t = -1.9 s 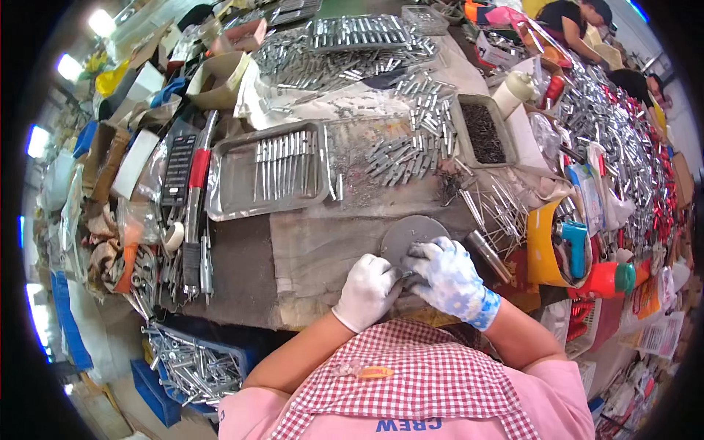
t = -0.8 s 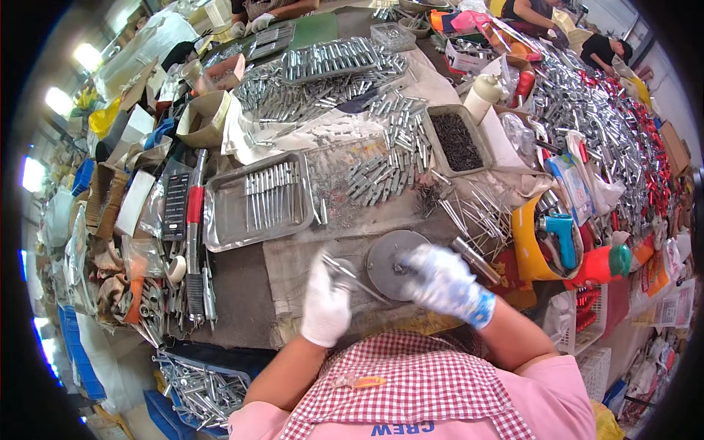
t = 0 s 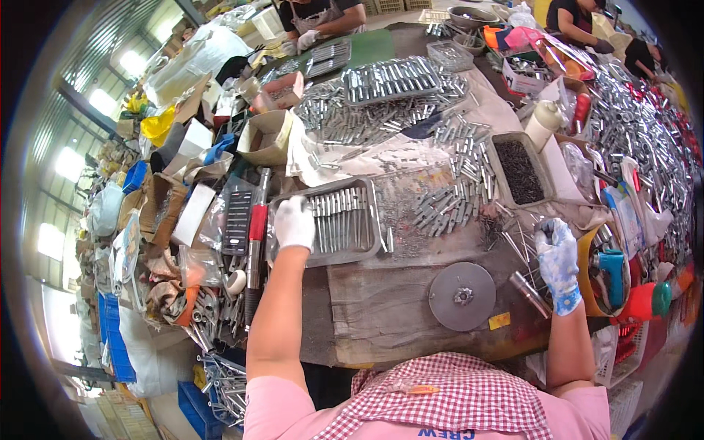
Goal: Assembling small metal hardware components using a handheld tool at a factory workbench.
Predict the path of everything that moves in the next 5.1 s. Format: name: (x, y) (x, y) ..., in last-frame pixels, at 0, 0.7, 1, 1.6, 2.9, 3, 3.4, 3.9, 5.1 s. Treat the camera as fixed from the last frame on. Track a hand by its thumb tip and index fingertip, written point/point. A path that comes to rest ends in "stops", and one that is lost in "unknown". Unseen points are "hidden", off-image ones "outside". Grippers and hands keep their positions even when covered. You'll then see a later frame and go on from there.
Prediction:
thin steel rod: (547, 236) (502, 285) (467, 308) (467, 323) (466, 312) (466, 316) (454, 318) (453, 314) (330, 247)
short steel socket: hidden hidden (429, 300) (450, 324) (451, 315) (450, 316) (447, 317) (445, 316) (301, 215)
left hand: (310, 206)/(304, 203) (390, 248)/(391, 241) (420, 298)/(422, 295) (438, 329)/(442, 319) (446, 319)/(448, 314) (447, 320)/(449, 314) (446, 322)/(448, 312) (445, 321)/(449, 313) (315, 231)/(315, 228)
right hand: (539, 233)/(542, 230) (496, 290)/(499, 281) (475, 315)/(470, 303) (472, 325)/(471, 318) (477, 307)/(465, 300) (469, 320)/(459, 313) (458, 324)/(458, 316) (458, 319)/(463, 312) (517, 243)/(519, 240)

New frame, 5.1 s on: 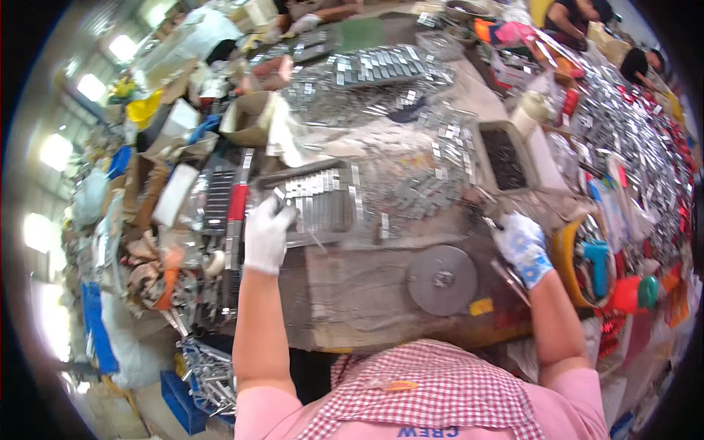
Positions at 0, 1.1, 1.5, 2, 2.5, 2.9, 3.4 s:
thin steel rod: (308, 229) (285, 217) stops
short steel socket: (385, 225) (412, 272) (424, 295) (434, 303) (426, 292) (434, 298) (433, 299)
thin steel rod: (492, 223) (475, 270) (452, 297) (453, 304) (452, 285) (458, 292) (442, 299)
left hand: (294, 212)/(293, 209) (382, 233)/(384, 230) (416, 298)/(425, 289) (424, 309)/(431, 301) (421, 297)/(423, 291) (430, 302)/(432, 294) (431, 305)/(434, 295)
right hand: (498, 231)/(501, 228) (476, 274)/(475, 267) (454, 297)/(453, 288) (452, 306)/(451, 298) (463, 231)/(467, 225) (468, 253)/(466, 245) (444, 305)/(440, 295)

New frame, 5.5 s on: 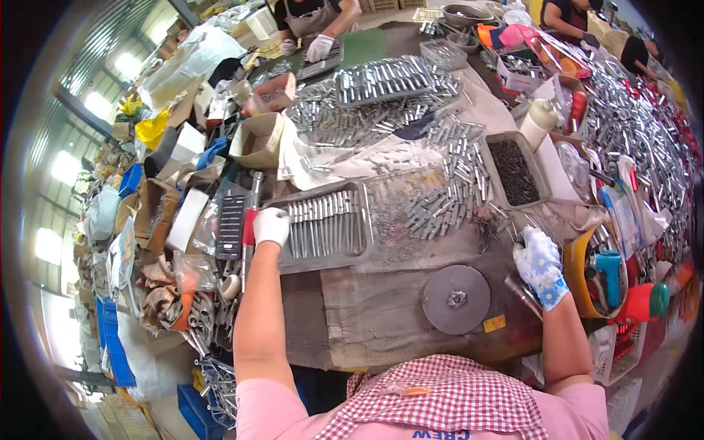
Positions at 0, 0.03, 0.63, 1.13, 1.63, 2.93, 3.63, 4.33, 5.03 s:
large steel socket cylinder: (523, 296) (523, 296) (523, 296) (523, 296) (523, 296) (523, 296) (523, 296) (523, 296) (498, 328)
thin steel rod: hidden hidden (509, 269) (471, 312) (467, 319) (472, 312) (451, 318) (447, 316) (473, 311)
left hand: (288, 217)/(285, 213) (285, 216)/(281, 212) (406, 205)/(404, 195) (434, 313)/(433, 306) (439, 325)/(446, 315) (444, 320)/(445, 315) stops
right hand: (519, 245)/(523, 242) (519, 244)/(524, 241) (513, 275)/(513, 267) (474, 312)/(470, 304) (468, 320)/(468, 314) (497, 240)/(497, 234) (459, 324)/(454, 315) (451, 318)/(455, 313) (490, 340)/(512, 301)

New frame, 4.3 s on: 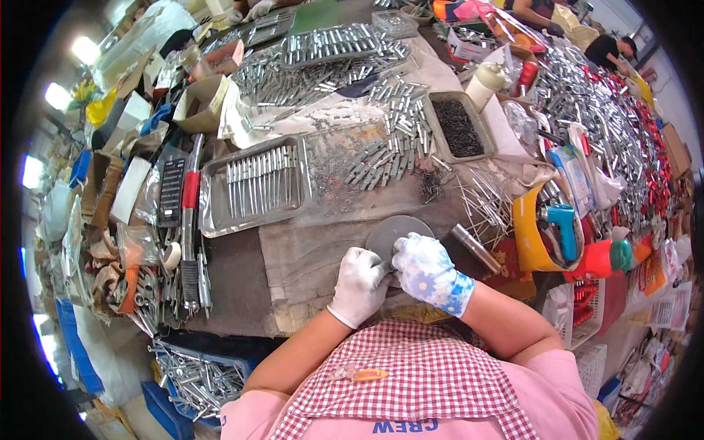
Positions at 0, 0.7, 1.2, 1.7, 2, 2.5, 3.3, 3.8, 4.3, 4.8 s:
large steel socket cylinder: (476, 249) (450, 273) (444, 273) (453, 251) stops
thin steel rod: (393, 271) (420, 263) (416, 265) (399, 277) (379, 273) (221, 212) (225, 203) stops
short steel socket: (387, 272) (394, 269) (395, 270) (377, 281) (346, 262) (219, 179) (225, 175) stops
thin steel rod: hidden hidden hidden hidden hidden hidden hidden (482, 248) (417, 273) (416, 279)
short steel socket: hidden hidden hidden hidden hidden hidden (446, 177) (414, 174) (388, 272) (395, 280)
left hand: (387, 278)/(391, 266) (389, 277)/(391, 266) (391, 277)/(392, 269) (386, 283)/(387, 279) (356, 265)/(346, 250) (218, 183)/(216, 181) (436, 183)/(435, 171) (415, 180)/(412, 166) (382, 275)/(376, 272) (384, 286)/(390, 275)
right hand: (397, 274)/(401, 269) (441, 292)/(461, 246) (442, 293)/(450, 255) (400, 296)/(403, 254) (373, 297)/(367, 268) (419, 287)/(429, 279) (472, 186)/(475, 186) (476, 240)/(472, 232) (421, 276)/(416, 267) (418, 282)/(416, 278)

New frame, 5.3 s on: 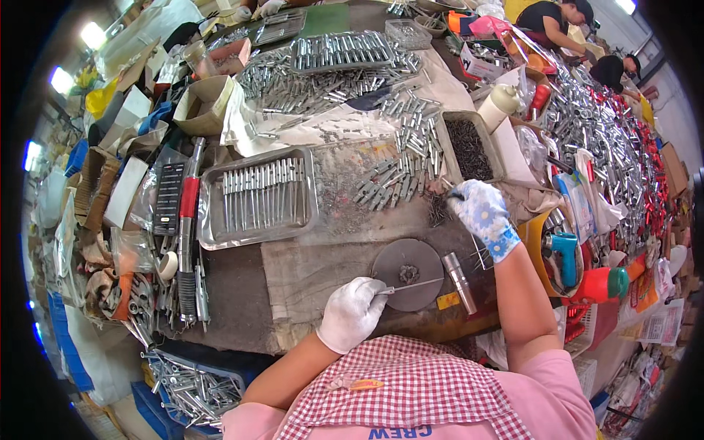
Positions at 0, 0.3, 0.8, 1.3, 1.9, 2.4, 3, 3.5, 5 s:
thin steel rod: (418, 284) (421, 288) (429, 298) (428, 298) (426, 297) (427, 299) (420, 296) (402, 303) (408, 304)
short steel socket: (386, 290) (389, 295) (398, 306) (397, 307) (397, 303) (398, 306) (398, 302) (393, 305) (399, 304)
left hand: (380, 297)/(383, 290) (384, 300)/(387, 294) (390, 307)/(390, 301) (388, 306)/(389, 302) (390, 307)/(389, 300) (391, 306)/(392, 302) (393, 301)/(393, 296) stops
right hand: (450, 202)/(453, 194) (451, 214)/(453, 206) (436, 225)/(434, 223) (490, 185)/(492, 179) (451, 210)/(454, 208) (453, 215)/(452, 213) (434, 284)/(427, 279) (406, 305)/(408, 300) (409, 319)/(408, 295)

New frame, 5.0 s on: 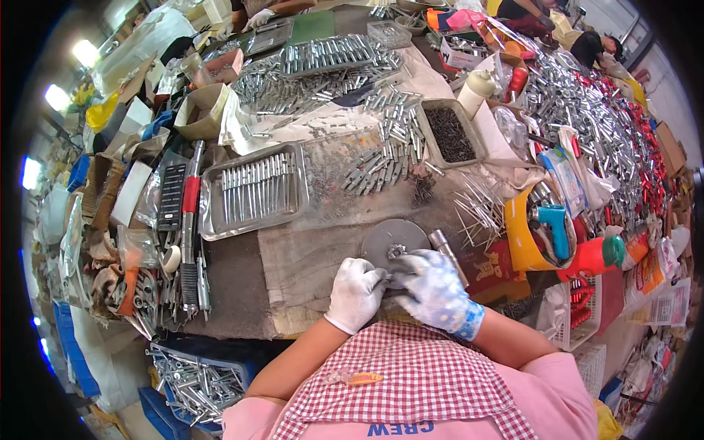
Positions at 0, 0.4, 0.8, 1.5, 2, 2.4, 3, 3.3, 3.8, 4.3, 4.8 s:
large steel socket cylinder: (448, 257) (448, 274) (411, 290) (462, 243) stops
thin steel rod: (396, 278) (413, 273) (418, 271) (392, 284) (218, 212) (220, 208) stops
short steel socket: (386, 277) (390, 276) (386, 277) (361, 267) (212, 186) (219, 180) stops
thin steel rod: hidden hidden hidden hidden hidden hidden (459, 228) (435, 244) (407, 273) (405, 279) (412, 266)
short steel socket: hidden hidden hidden hidden hidden hidden hidden (358, 193) (386, 274) (389, 279) (381, 272)
left hand: (383, 282)/(383, 273) (385, 282)/(385, 275) (383, 282)/(384, 274) (369, 268)/(364, 264) (220, 195)/(215, 194) (214, 183)/(213, 185) (343, 182)/(335, 166) (350, 195)/(351, 186) (371, 281)/(380, 265) (377, 287)/(384, 273) (376, 280)/(378, 269)
right hand: (401, 298)/(398, 274) (440, 290)/(450, 249) (424, 310)/(417, 274) (399, 294)/(400, 284) (475, 224)/(477, 226) (505, 202)/(503, 200) (453, 241)/(457, 229) (442, 252)/(436, 233) (416, 278)/(410, 268) (412, 284)/(406, 275) (421, 211)/(419, 207)

